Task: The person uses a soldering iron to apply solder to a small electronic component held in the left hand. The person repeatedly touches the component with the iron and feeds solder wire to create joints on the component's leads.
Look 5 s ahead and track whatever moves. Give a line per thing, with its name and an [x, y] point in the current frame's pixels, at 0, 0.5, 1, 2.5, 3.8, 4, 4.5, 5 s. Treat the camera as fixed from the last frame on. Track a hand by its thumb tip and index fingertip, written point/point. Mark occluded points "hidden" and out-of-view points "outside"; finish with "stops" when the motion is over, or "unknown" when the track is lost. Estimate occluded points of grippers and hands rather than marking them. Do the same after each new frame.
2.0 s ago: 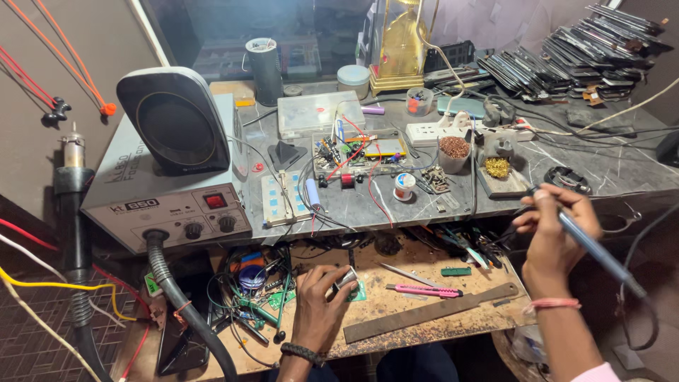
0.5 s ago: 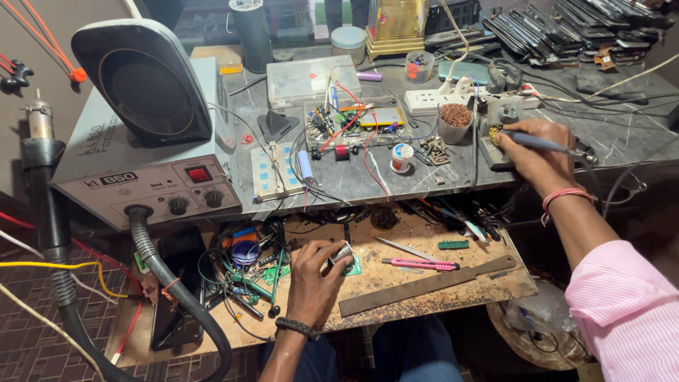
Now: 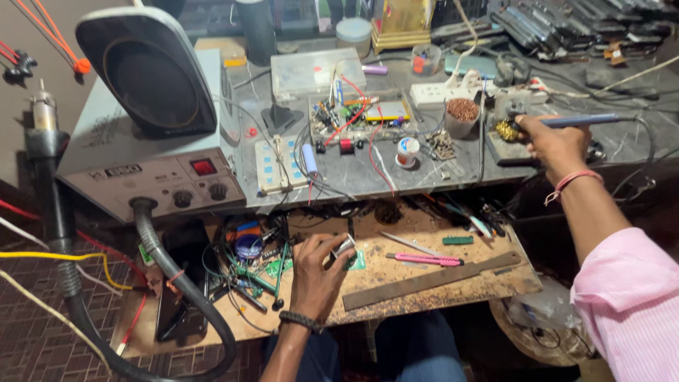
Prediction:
blue-handled soldering iron: [562, 122] [560, 123] [551, 128] [538, 127] [604, 119] [573, 194] [414, 270] [402, 280]
small white spool of solder wire: [343, 248] [344, 246] [344, 248] [343, 248] [337, 243] [329, 238] [323, 237] [351, 263]
left hand: [347, 263]/[349, 243] [352, 255]/[345, 238] [351, 257]/[345, 238] [352, 255]/[345, 239] [346, 251]/[339, 236] [338, 241]/[331, 235] [331, 238]/[318, 234] [356, 271]/[353, 254]
right hand: [519, 117]/[525, 126] [526, 115]/[533, 126] [511, 124]/[520, 138] [504, 128]/[514, 128] [590, 102]/[573, 93] [548, 152]/[524, 143] [381, 254]/[378, 233] [366, 268]/[366, 252]

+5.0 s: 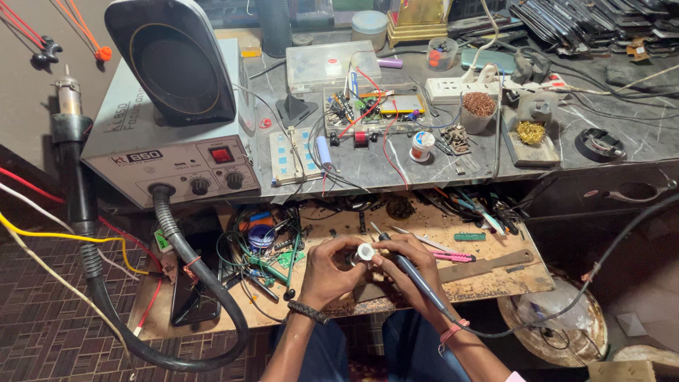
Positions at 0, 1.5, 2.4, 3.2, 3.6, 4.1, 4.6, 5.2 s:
blue-handled soldering iron: [413, 273] [420, 267] [410, 261] [414, 262] [410, 259] [405, 266] stops
small white spool of solder wire: [361, 255] [335, 235] [339, 239] [331, 232] stops
left hand: [366, 262]/[364, 245] [338, 245]/[334, 225] [345, 252]/[339, 231] [334, 241]/[330, 224] stops

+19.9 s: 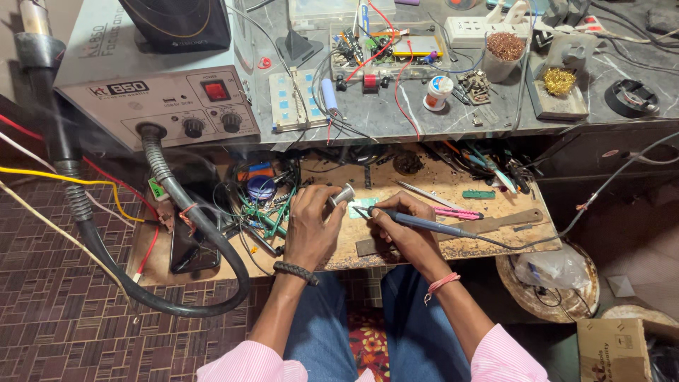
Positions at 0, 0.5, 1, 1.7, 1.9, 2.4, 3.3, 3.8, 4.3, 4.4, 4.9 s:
small white spool of solder wire: [342, 196] [342, 196] [343, 197] [345, 196] [345, 197] [342, 194] [339, 184] [333, 188] [327, 191] [325, 189] [363, 199]
left hand: [343, 205]/[337, 190] [343, 206]/[337, 191] [344, 206]/[338, 192] [346, 207]/[340, 193] [344, 207]/[339, 193] [343, 204]/[335, 189] [340, 194]/[337, 175] [350, 197]/[341, 185] [346, 191]/[341, 191] [346, 194]/[340, 188] [364, 212]/[367, 191]
right hand: [374, 211]/[375, 211] [374, 212]/[375, 212] [374, 212]/[375, 212] [374, 213]/[375, 211] [374, 214]/[375, 211] [381, 209]/[383, 208] [381, 210]/[382, 209] [383, 208]/[385, 207] [384, 206]/[385, 206] [384, 205]/[385, 200] [374, 208]/[377, 188]

